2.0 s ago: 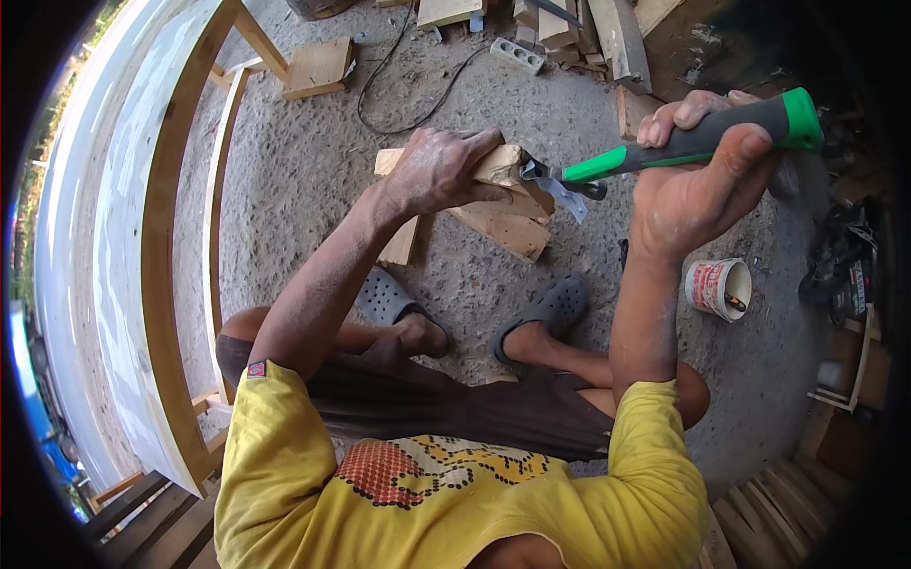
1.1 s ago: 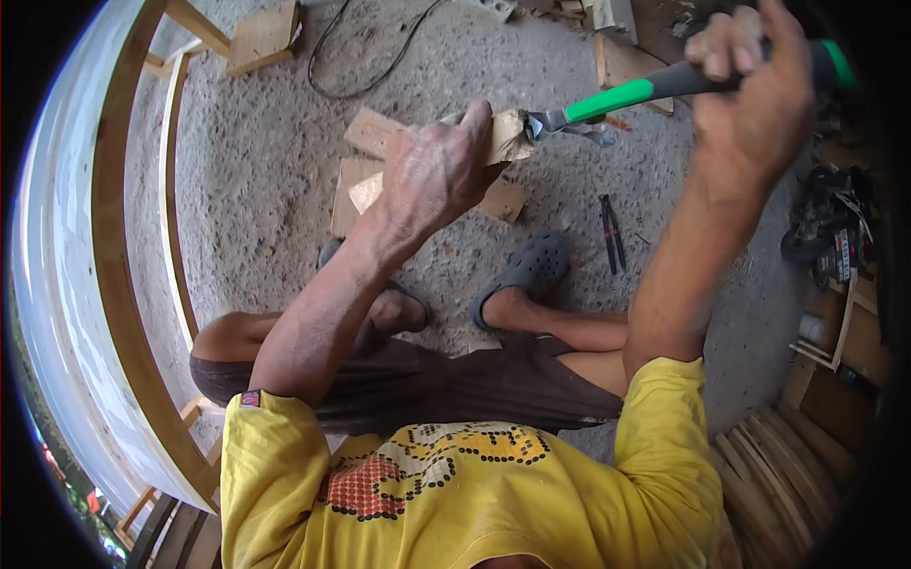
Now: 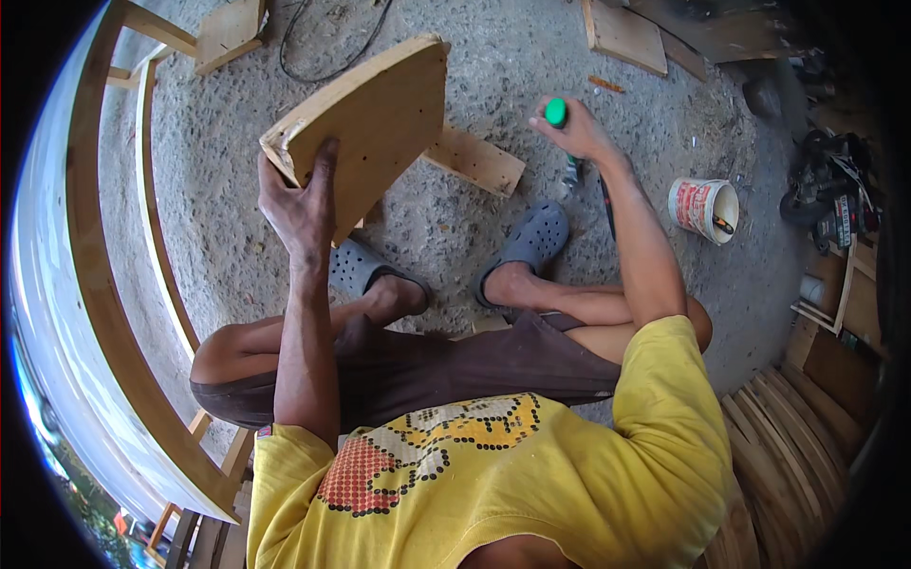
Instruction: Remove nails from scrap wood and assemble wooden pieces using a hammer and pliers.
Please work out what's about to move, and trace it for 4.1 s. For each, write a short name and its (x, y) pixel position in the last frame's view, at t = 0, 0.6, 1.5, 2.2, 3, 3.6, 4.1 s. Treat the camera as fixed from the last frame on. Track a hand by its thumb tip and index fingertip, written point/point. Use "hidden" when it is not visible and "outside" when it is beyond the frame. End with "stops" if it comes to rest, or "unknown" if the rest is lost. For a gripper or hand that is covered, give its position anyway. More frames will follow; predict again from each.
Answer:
green and black claw hammer: (564, 139) (583, 180) (565, 180) stops
plain wooden board: (367, 131) (391, 125) (378, 130) (480, 99) (645, 105) (640, 37) (640, 37)
small metal strip with nail: (571, 176) (604, 157) (675, 267) hidden hidden hidden hidden
left hand: (328, 140)/(299, 133) (362, 144)/(321, 129) (346, 140)/(308, 128) (548, 150)/(532, 140) (516, 85)/(497, 87) (397, 66)/(386, 65) (402, 88)/(382, 74)
right hand: (533, 120)/(547, 117) (583, 212)/(570, 200) (669, 269)/(671, 263) (589, 435)/(595, 430) (653, 133)/(654, 139) (619, 87)/(611, 91) outside

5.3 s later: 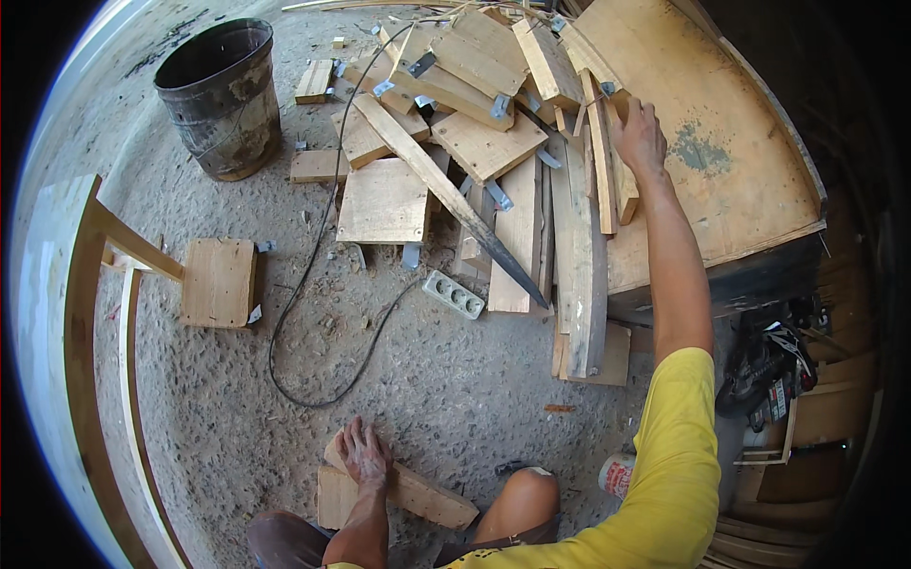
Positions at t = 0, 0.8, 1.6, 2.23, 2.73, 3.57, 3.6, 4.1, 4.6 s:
green and black claw hammer: (510, 467) (510, 467) (510, 467) (510, 467) (510, 467) (514, 478) (515, 479) (573, 511) (496, 522)
square board with nails and metal tabs: (595, 64) (590, 56) (594, 73) (554, 453) (440, 546) (410, 497) (411, 497) (411, 494) (416, 502)
left hand: (378, 441)/(369, 423) (381, 444)/(372, 428) (382, 442)/(374, 429) (382, 427)/(370, 416) (351, 520)/(379, 488) (384, 484)/(367, 475) (383, 484)/(366, 475) (383, 483)/(363, 476) (393, 489)/(370, 481)
right hand: (615, 120)/(631, 107) (579, 82)/(596, 67) (619, 114)/(626, 108) (607, 448)/(590, 411) (460, 554)/(449, 533) (508, 488)/(521, 480) (511, 488)/(524, 480) (544, 540)/(573, 522) (485, 548)/(507, 533)

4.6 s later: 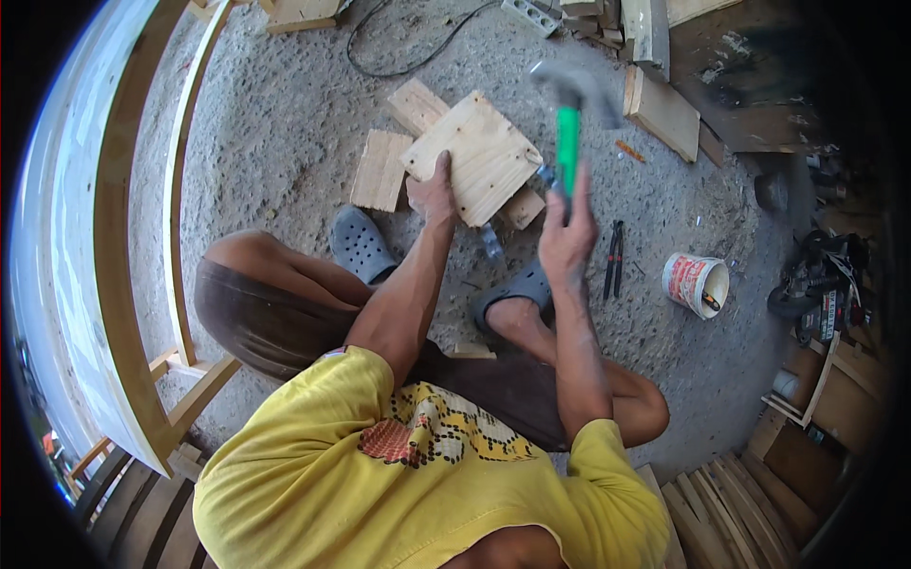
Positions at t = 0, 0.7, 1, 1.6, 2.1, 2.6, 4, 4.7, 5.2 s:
green and black claw hammer: (567, 164) (655, 181) (543, 188) (590, 257) (584, 252) (571, 251) (534, 173) (553, 195) (569, 243)
square board with nails and metal tabs: (473, 156) (476, 155) (476, 151) (480, 152) (461, 122) (450, 141) (465, 143) (472, 142) (489, 121)
left hand: (449, 153)/(423, 165) (454, 154)/(428, 169) (460, 147)/(432, 163) (460, 117)/(419, 116) (448, 130)/(437, 145) (458, 186)/(441, 200) (456, 140)/(428, 160) (457, 142)/(429, 160) (471, 124)/(432, 119)
right hand: (552, 190)/(582, 155) (598, 194)/(640, 177) (535, 202)/(557, 172) (576, 275)/(602, 251) (566, 273)/(587, 249) (559, 270)/(584, 245) (535, 188)/(560, 153) (543, 207)/(564, 178) (584, 238)/(600, 240)

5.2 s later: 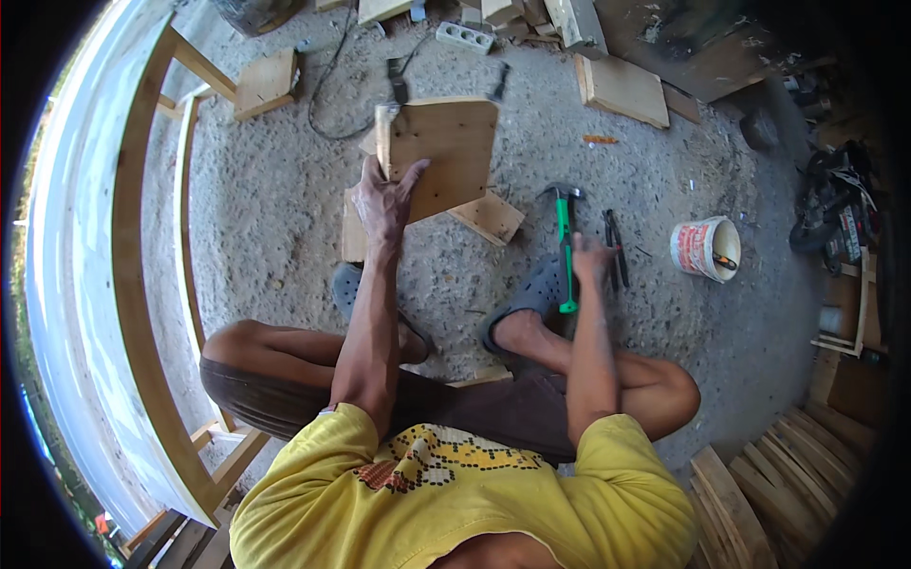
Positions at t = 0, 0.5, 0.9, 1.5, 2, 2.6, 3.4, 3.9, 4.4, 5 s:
black pliers with red bands: (615, 246) (608, 239) (605, 207) (465, 192) (464, 210) (465, 215) (473, 216) (468, 214) (476, 219) (472, 227)
square board with nails and metal tabs: (438, 154) (417, 159) (370, 219) (366, 238) (373, 243) stops
left hand: (421, 161)/(388, 166) (395, 180)/(373, 147) (358, 229)/(334, 207) (375, 249)/(354, 236) (373, 248)/(361, 236) (374, 248)/(363, 234) (374, 258)/(362, 235) (375, 256)/(365, 234) (374, 264)/(367, 238) (366, 271)/(357, 246)
right hand: (577, 237)/(596, 235) (601, 258)/(618, 250) (600, 208)/(597, 219) (529, 206)/(478, 172) (535, 220)/(472, 186) (534, 228)/(473, 192) (532, 233)/(481, 200) (539, 226)/(477, 193) (540, 229)/(482, 200) (518, 243)/(485, 212)

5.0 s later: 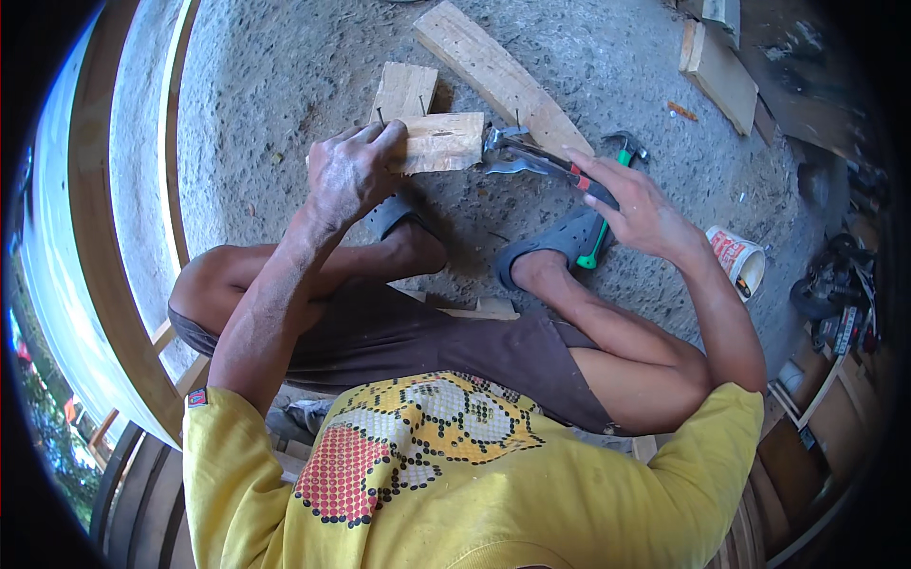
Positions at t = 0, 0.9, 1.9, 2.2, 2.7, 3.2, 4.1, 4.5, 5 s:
black pliers with red bands: (555, 165) (556, 173) (553, 175) (560, 164) (571, 157) (571, 141) (562, 176) (561, 192) (502, 194)
square board with nails and metal tabs: (420, 144) (423, 152) (417, 139) (422, 141) (425, 143) (425, 146) (423, 152) (429, 151) (397, 143)
left hand: (398, 170)/(396, 138) (401, 176)/(405, 144) (405, 155)/(394, 134) (410, 160)/(397, 136) (406, 162)/(405, 131) (409, 164)/(407, 132) (409, 177)/(411, 143) (412, 179)/(423, 141) (360, 165)/(369, 125)
right hand: (595, 201)/(573, 151) (591, 197)/(580, 173) (586, 211)/(566, 170) (618, 201)/(584, 152) (634, 196)/(588, 148) (648, 166)/(585, 124) (621, 202)/(599, 166) (595, 197)/(590, 182) (540, 204)/(532, 186)

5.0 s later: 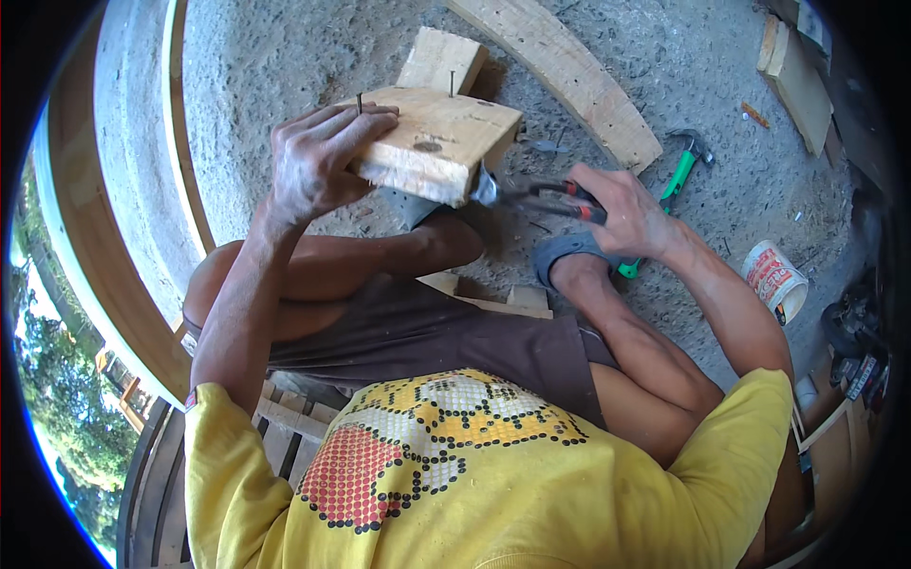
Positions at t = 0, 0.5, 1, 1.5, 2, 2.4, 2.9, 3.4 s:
black pliers with red bands: (548, 199) (534, 144) (589, 216) (565, 227) (564, 233) (585, 222) (602, 214) (635, 216)
square board with nails and metal tabs: (424, 139) (402, 115) (447, 157) (456, 169) (452, 157) (414, 196) (362, 175) (341, 113)
left hand: (381, 163)/(388, 120) (398, 141)/(381, 101) (437, 201)/(448, 161) (450, 195)/(454, 176) (489, 116)/(479, 83) (456, 183)/(465, 98) (360, 151)/(366, 27) (345, 100)/(337, 23)
right hand: (590, 216)/(583, 194) (563, 182)/(564, 157) (648, 246)/(639, 222) (613, 257)/(603, 218) (604, 262)/(598, 219) (626, 270)/(599, 217) (642, 253)/(627, 201) (622, 283)/(633, 215)

